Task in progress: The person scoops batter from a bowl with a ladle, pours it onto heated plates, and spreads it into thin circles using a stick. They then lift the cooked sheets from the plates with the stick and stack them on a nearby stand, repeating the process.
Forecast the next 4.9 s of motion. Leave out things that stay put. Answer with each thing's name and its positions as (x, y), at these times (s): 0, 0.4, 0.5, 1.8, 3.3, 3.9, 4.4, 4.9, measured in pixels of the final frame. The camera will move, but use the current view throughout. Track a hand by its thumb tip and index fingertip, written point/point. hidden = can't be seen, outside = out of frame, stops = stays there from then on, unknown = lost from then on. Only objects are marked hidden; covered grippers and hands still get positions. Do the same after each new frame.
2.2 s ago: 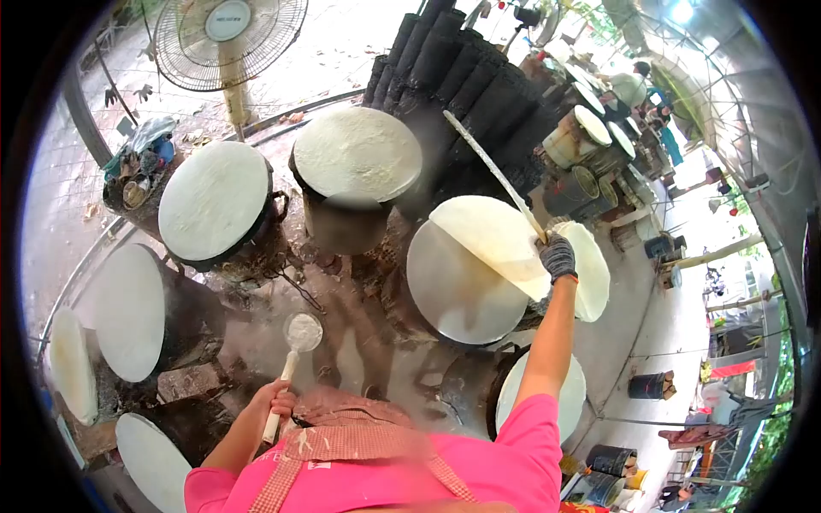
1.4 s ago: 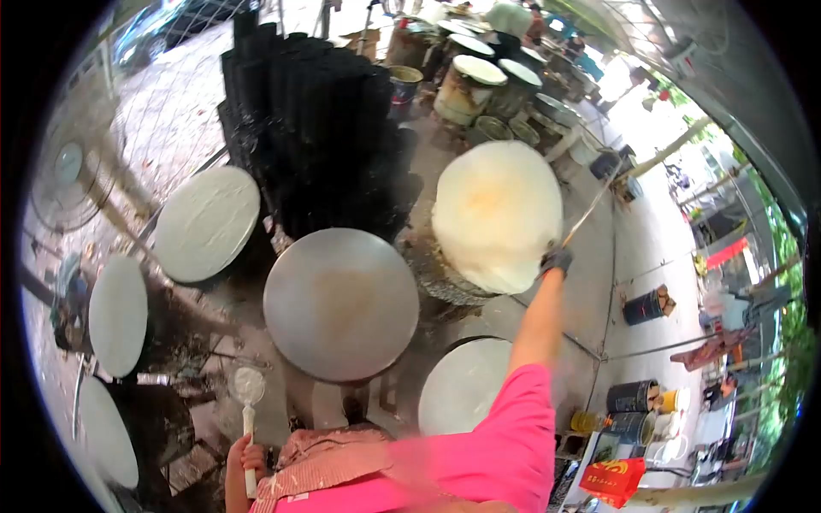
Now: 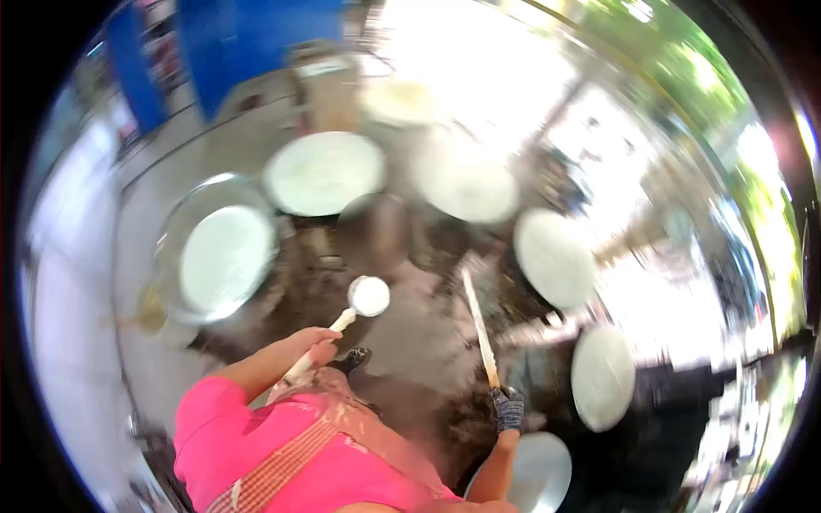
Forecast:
metal ladle with white handle: (339, 326) (185, 276) (184, 273) (143, 215) (589, 494) (531, 415) (528, 420) (515, 406)
long flat wooden spreading stick: (481, 331) (273, 243) (245, 242) (218, 246) outside (533, 495) outside (513, 494)
left hand: (335, 334)/(323, 341) (182, 303)/(189, 289) (181, 294)/(188, 283) (144, 218)/(143, 223) (558, 481)/(581, 485) (506, 397)/(522, 405) (511, 404)/(530, 409) (489, 406)/(509, 400)
right hand: (493, 390)/(492, 391) (306, 258)/(318, 250) (266, 245)/(279, 240) (234, 286)/(243, 290) outside outside outside outside

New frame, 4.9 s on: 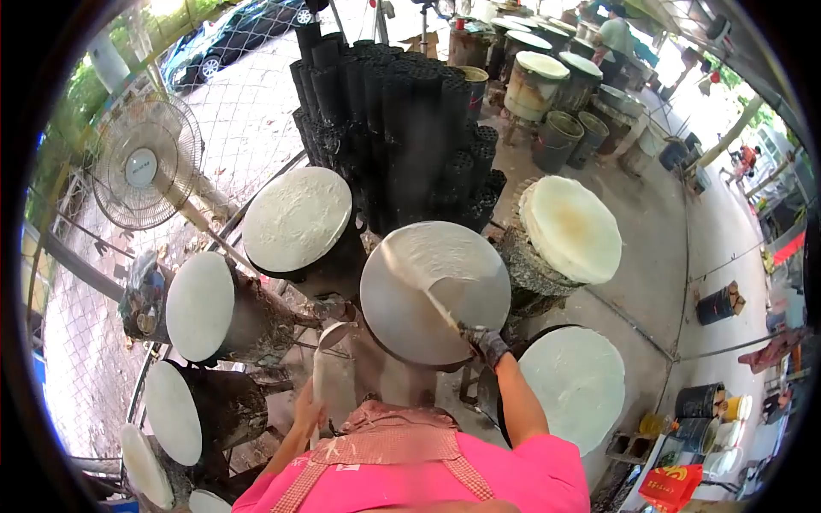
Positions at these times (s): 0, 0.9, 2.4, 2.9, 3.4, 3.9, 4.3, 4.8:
metal ladle with white handle: (318, 369) (306, 403) (259, 424) (251, 427) (283, 416) (307, 414) (299, 417) (281, 412)
long flat wooden spreading stick: (436, 305) (431, 320) (421, 381) (447, 352) (407, 352) (490, 328) (447, 324) (500, 312)
left hand: (323, 404)/(315, 377) (319, 430)/(309, 409) (259, 451)/(260, 428) (252, 450)/(256, 451) (274, 440)/(279, 437) (302, 438)/(294, 447) (293, 444)/(285, 450) (279, 433)/(279, 431)
right hand: (476, 328)/(469, 328) (484, 339)/(480, 341) (427, 417)/(425, 414) (443, 397)/(445, 397) (443, 396)/(451, 394) (487, 359)/(493, 358) (464, 351)/(465, 352) (488, 356)/(491, 357)

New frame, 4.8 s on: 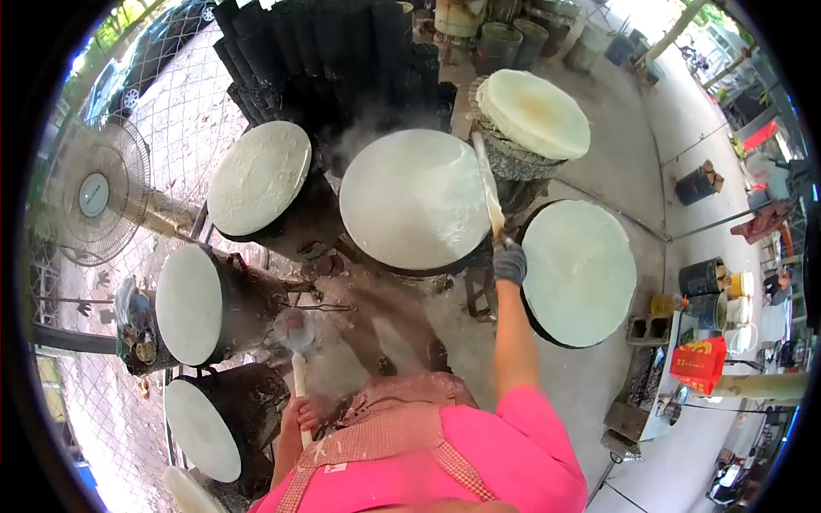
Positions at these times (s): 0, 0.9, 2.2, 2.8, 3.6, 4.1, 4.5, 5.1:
metal ladle with white handle: (299, 369) (371, 257) (276, 372) (555, 320) (545, 298) (542, 296) (481, 335) (381, 409)
long flat wooden spreading stick: (490, 192) (440, 257) (285, 198) (606, 320) (598, 314) (555, 320) (565, 316) (593, 243)
left hand: (304, 394)/(303, 392) (381, 267)/(377, 275) (272, 388)/(275, 387) (556, 335)/(555, 326) (552, 311)/(549, 300) (546, 310)/(541, 308) (464, 361)/(475, 351) (390, 418)/(390, 418)
right hand: (491, 239)/(494, 242) (464, 304)/(470, 304) (296, 238)/(306, 225) (597, 377)/(601, 366) (590, 367)/(587, 371) (559, 369)/(555, 366) (573, 369)/(573, 367) (591, 302)/(592, 291)

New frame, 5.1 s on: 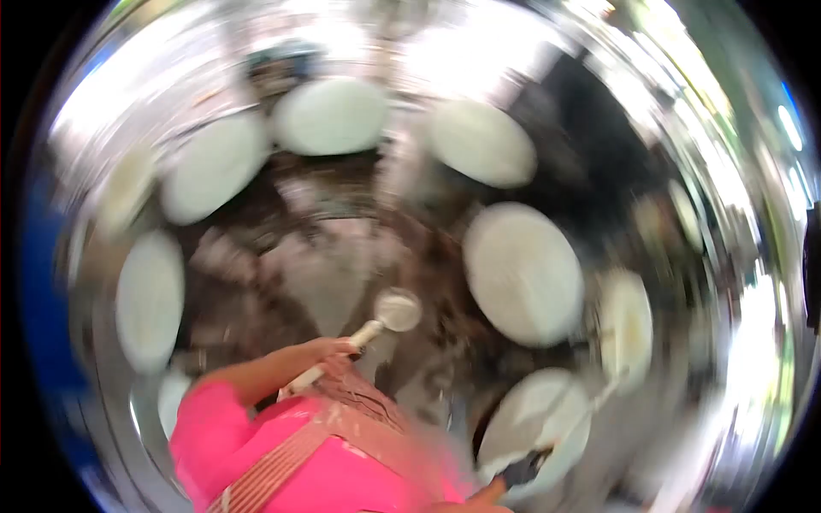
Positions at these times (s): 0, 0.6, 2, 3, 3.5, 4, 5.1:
metal ladle with white handle: (361, 337) (218, 463) (198, 425) (153, 368) (203, 460) (198, 474) (128, 420)
long flat wooden spreading stick: (577, 421) (206, 278) (59, 245) (118, 157) (153, 408) (183, 425) (159, 369)
thin round cooked sheet: (149, 301) (149, 301) (95, 270) (121, 192) stops
left hand: (356, 349)/(355, 349) (228, 469)/(228, 468) (208, 427)/(210, 430) (160, 374)/(162, 374) (206, 456)/(208, 455) (189, 470)/(194, 474) (133, 429)/(134, 424)
right hand: (534, 450)/(539, 447) (247, 297)/(265, 286) (71, 238)/(72, 231) (135, 165)/(142, 156) (138, 378)/(139, 371) (179, 401)/(177, 389) (191, 347)/(191, 336)

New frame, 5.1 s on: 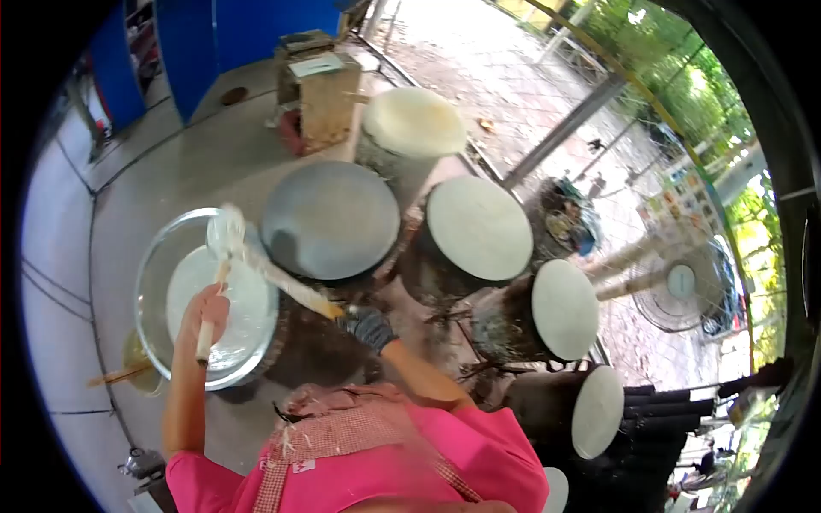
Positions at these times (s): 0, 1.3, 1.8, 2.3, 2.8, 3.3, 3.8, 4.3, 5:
metal ladle with white handle: (221, 276) (270, 228) (246, 278) (254, 280) (247, 302) (239, 344) (243, 362) (241, 380) (200, 402)
long flat wooden spreading stick: (293, 286) (341, 193) (371, 210) (324, 218) (357, 203) (326, 181) (315, 201) (306, 228) (316, 292)
left hand: (214, 286)/(222, 287) (266, 251)/(263, 224) (243, 311)/(237, 285) (256, 316)/(244, 292) (257, 334)/(243, 312) (267, 373)/(243, 358) (272, 387)/(248, 378) (271, 404)/(247, 396) (218, 433)/(202, 412)
right hand: (343, 327)/(350, 318) (365, 228)/(370, 231) (378, 242)/(372, 248) (370, 245)/(368, 245) (382, 217)/(378, 223) (365, 195)/(368, 202) (359, 198)/(361, 203) (360, 204)/(363, 206) (337, 336)/(349, 327)

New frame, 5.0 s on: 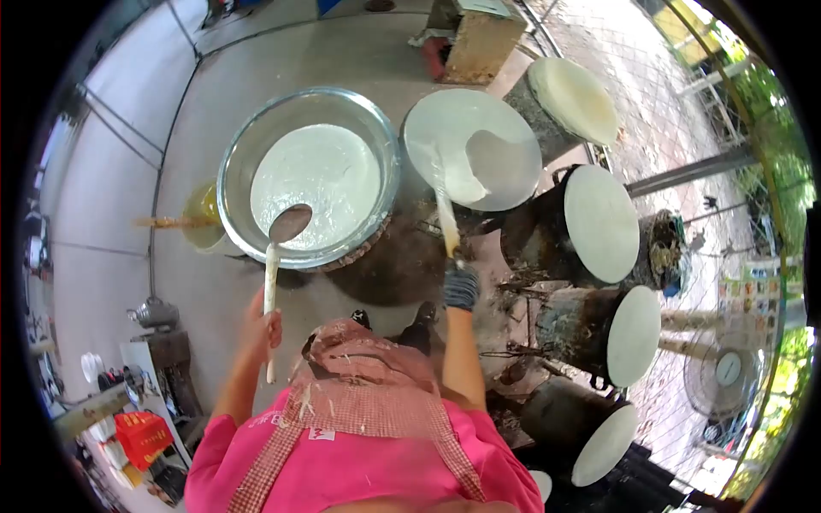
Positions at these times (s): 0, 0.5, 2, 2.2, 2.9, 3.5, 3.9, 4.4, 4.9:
metal ladle with white handle: (271, 276) (275, 289) (360, 264) (346, 261) (348, 214) (446, 172) (381, 216) (347, 252) (470, 311)
long flat wooden spreading stick: (445, 212) (486, 212) (505, 170) (530, 192) (498, 168) (473, 202) (475, 208) (461, 236) (560, 326)
left hand: (277, 317)/(267, 287) (284, 335)/(277, 301) (356, 297)/(361, 302) (336, 289)/(337, 312) (347, 235)/(343, 237) (447, 182)/(443, 188) (371, 225)/(378, 232) (338, 262)/(322, 282) (453, 310)/(438, 318)
right hand: (449, 263)/(461, 260) (481, 256)/(480, 264) (512, 187)/(515, 187) (517, 210)/(519, 213) (526, 208)/(529, 215) (491, 259)/(494, 262) (490, 253)/(497, 248) (483, 293)/(494, 296) (531, 373)/(535, 370)

